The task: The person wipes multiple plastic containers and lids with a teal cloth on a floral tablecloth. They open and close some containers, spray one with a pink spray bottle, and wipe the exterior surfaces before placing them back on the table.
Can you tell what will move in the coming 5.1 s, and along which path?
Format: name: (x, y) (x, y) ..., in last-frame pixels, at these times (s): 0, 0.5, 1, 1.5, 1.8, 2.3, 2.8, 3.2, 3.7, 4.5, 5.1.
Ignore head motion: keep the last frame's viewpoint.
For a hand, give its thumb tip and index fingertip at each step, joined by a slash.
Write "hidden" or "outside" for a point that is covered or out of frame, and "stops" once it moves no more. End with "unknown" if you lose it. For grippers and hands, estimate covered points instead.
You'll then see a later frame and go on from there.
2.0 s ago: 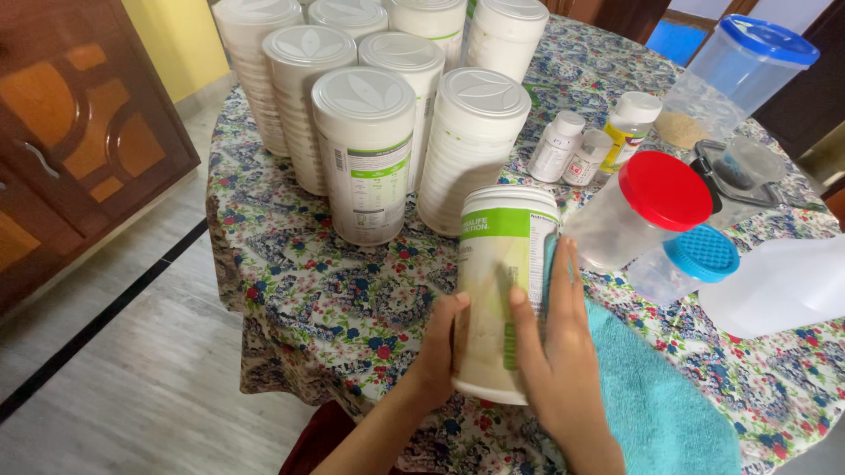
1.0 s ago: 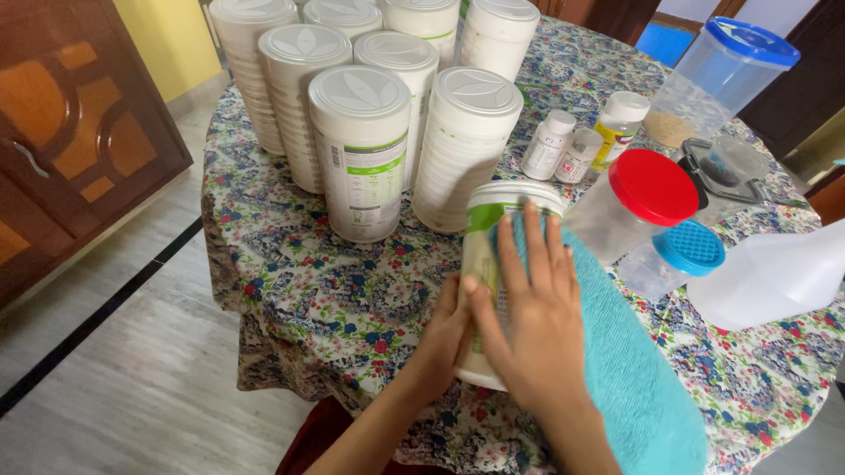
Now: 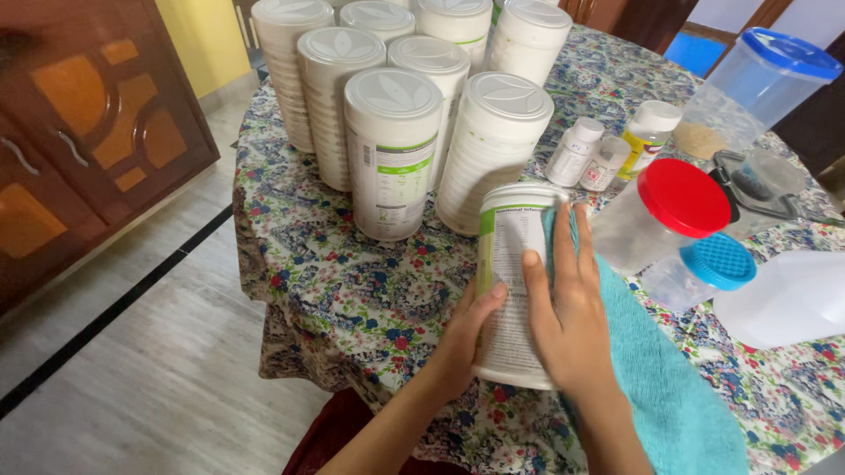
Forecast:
white canister with green label: (518, 288) (523, 293) (523, 280) (523, 270) (519, 293) (487, 269) (537, 266) (544, 274) (551, 282) (475, 236) (475, 236)
teal cloth: (660, 383) (640, 376) (634, 369) (634, 377) (652, 371) (606, 357) (658, 389) (665, 394) (679, 397) (671, 403) (656, 402)
left hand: (498, 288)/(509, 267) (500, 289)/(512, 270) (504, 290)/(515, 268) (494, 284)/(504, 262) (500, 290)/(492, 257) (506, 331)/(426, 225) (569, 262)/(503, 177) (560, 257)/(526, 182) (548, 256)/(523, 183) (605, 322)/(624, 281) (546, 305)/(548, 286)
right hand: (532, 254)/(567, 203) (523, 249)/(557, 200) (484, 306)/(521, 245) (469, 325)/(528, 263) (520, 246)/(559, 191) (637, 308)/(638, 280) (613, 318)/(646, 268) (651, 246)/(619, 204) (638, 285)/(635, 233) (650, 327)/(651, 317) (670, 341)/(668, 328)

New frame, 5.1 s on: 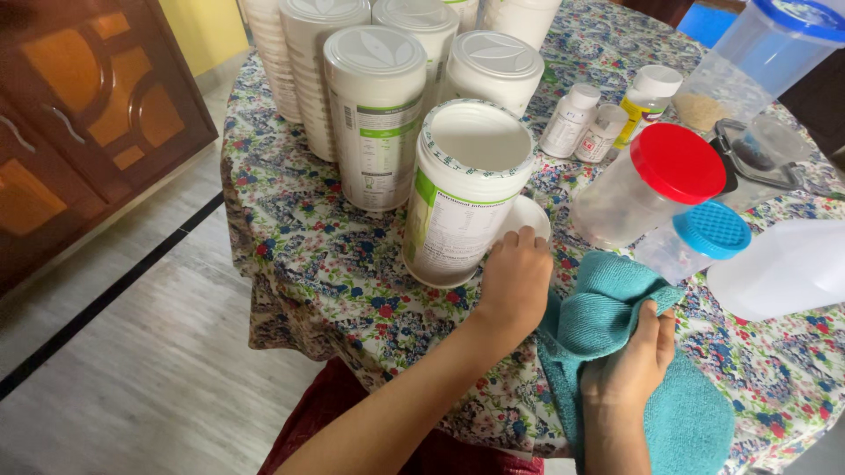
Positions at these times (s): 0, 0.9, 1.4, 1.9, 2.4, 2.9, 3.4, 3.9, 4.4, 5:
white canister with green label: (462, 201) (462, 201) (462, 201) (462, 201) (450, 200) (499, 216) (501, 216) (503, 213) (558, 201) outside
round white canister lid: (524, 224) (537, 277) (541, 279) (568, 214) (511, 134) (525, 148) (519, 148) (527, 151) (597, 121) outside
teal cloth: (634, 363) (651, 370) (652, 363) (580, 333) stops
left hand: (532, 272)/(535, 254) (498, 250)/(535, 248) (530, 248)/(553, 242) (507, 177)/(525, 168) (476, 192)/(404, 108) (527, 241)/(471, 127) (524, 235)/(471, 123) (534, 237)/(474, 123) (592, 226)/(532, 79) outside
right hand: (652, 306)/(650, 294) (549, 299)/(550, 260) (556, 279)/(555, 241) (563, 275)/(652, 182) (491, 179)/(508, 99) (510, 200)/(512, 122) (543, 189)/(586, 163) (535, 184)/(590, 123) (556, 168)/(659, 71) outside

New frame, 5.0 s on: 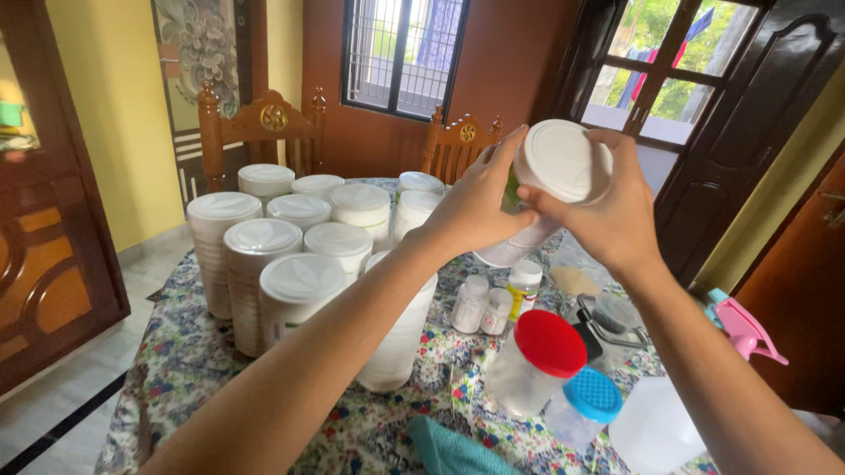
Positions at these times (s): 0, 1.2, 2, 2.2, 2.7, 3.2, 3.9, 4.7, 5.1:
white canister with green label: (535, 211) (462, 246) stops
round white canister lid: (564, 161) (469, 212) (475, 211) (468, 209) stops
teal cloth: (456, 451) (456, 451) (456, 451) (456, 451) (456, 451) (456, 451) outside outside outside
tall clear container with blue lid: (585, 261) (585, 261) (587, 232) (586, 204) (573, 174) (504, 273) (366, 410) (420, 465) (417, 444)
left hand: (536, 220)/(520, 127) (455, 220)/(460, 196) (488, 214)/(491, 192) (490, 204)/(491, 182) (520, 190)/(508, 121) (496, 257)/(457, 151) (349, 385)/(302, 308) (366, 435)/(398, 401) (365, 433)/(388, 404)
right hand: (527, 198)/(592, 140) (529, 224)/(550, 211) (596, 232)/(604, 219) (596, 207)/(606, 193) (626, 167)/(636, 137) (609, 247)/(614, 196) outside/(451, 471) outside/(437, 457) outside

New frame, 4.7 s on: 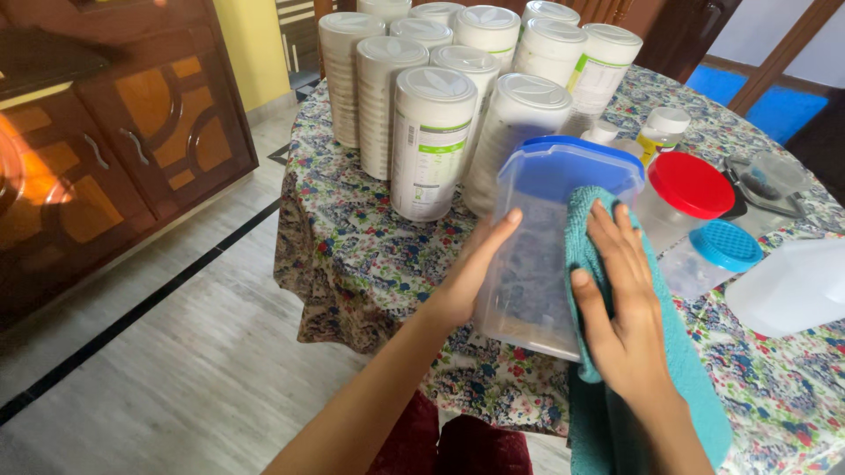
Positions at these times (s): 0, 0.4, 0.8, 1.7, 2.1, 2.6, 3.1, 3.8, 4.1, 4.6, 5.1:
teal cloth: (647, 343) (646, 338) (591, 329) (570, 332) (601, 337) (542, 398) (570, 404) (579, 369) (572, 369) (567, 361) (583, 357)
tall clear container with blue lid: (554, 248) (546, 242) (546, 249) (543, 244) (537, 240) (543, 248) (554, 253) (539, 248) (537, 246) (529, 247) (530, 246)
left hand: (512, 211)/(531, 205) (502, 222)/(516, 213) (510, 227)/(522, 216) (511, 225)/(518, 209) (505, 226)/(508, 209) (504, 240)/(492, 209) (508, 245)/(495, 216) (496, 228)/(542, 226) (495, 226)/(547, 231) (490, 229)/(540, 231) (487, 227)/(533, 227)
right hand: (572, 277)/(585, 226) (538, 309)/(527, 253) (562, 216)/(573, 167) (582, 232)/(612, 198) (527, 264)/(536, 213) (606, 287)/(614, 294) (638, 252)/(625, 251) (562, 233)/(577, 187) (608, 240)/(624, 216) (572, 212)/(583, 177) (548, 274)/(553, 224)

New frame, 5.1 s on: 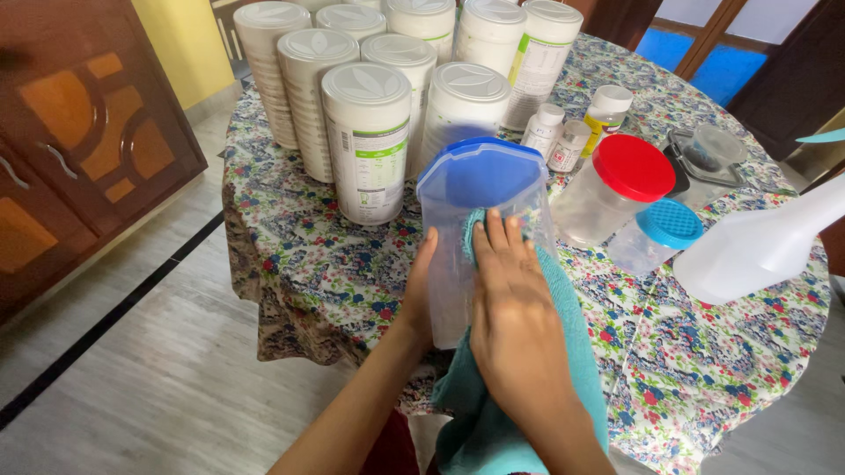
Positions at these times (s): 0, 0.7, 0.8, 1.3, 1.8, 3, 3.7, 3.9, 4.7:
teal cloth: (528, 369) (514, 387) (519, 378) (505, 390) (505, 363) (484, 376) (494, 379) (515, 359) (516, 373)
left hand: (431, 230)/(479, 225) (435, 232)/(486, 226) (437, 234)/(486, 226) (434, 232)/(491, 232) (436, 235)/(494, 234) (438, 241)/(495, 251) (431, 240)/(485, 240) (432, 242)/(480, 239) (424, 249)/(482, 255)
right hand: (489, 283)/(490, 230) (499, 282)/(505, 230) (495, 265)/(491, 215) (531, 255)/(543, 210) (525, 219)/(532, 173) (526, 258)/(553, 211) (528, 236)/(551, 192) (559, 209)/(553, 206) (566, 242)/(551, 244)

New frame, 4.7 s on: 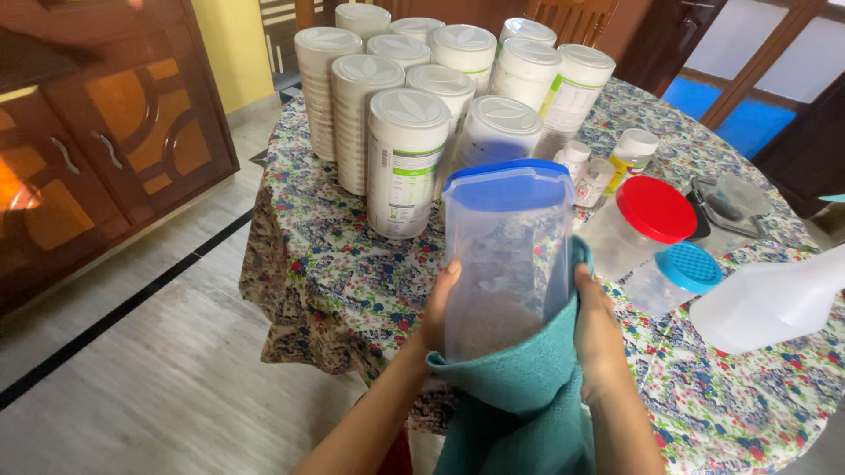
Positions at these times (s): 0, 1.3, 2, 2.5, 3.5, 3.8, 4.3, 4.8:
teal cloth: (528, 389) (601, 358) (617, 338) (618, 319) (618, 299) stops
tall clear container with blue lid: (507, 261) (522, 271) (530, 259) (526, 258) (540, 261) (539, 263) stops
small clear jar with light blue lid: (671, 280) (671, 280) (671, 280) (671, 280) (671, 280) (729, 363) (691, 292) (684, 307)
left hand: (450, 262)/(504, 273) (535, 285)/(486, 164) (538, 270)/(514, 164) (536, 265)/(515, 160) (540, 262)/(513, 157) (539, 262)/(512, 159) stops
right hand: (587, 267)/(571, 269) (541, 212)/(541, 178) (593, 237)/(588, 206) (580, 210)/(579, 192) (709, 412)/(812, 410) (679, 389)/(769, 377) (662, 299)/(714, 272) (677, 233)/(689, 202)

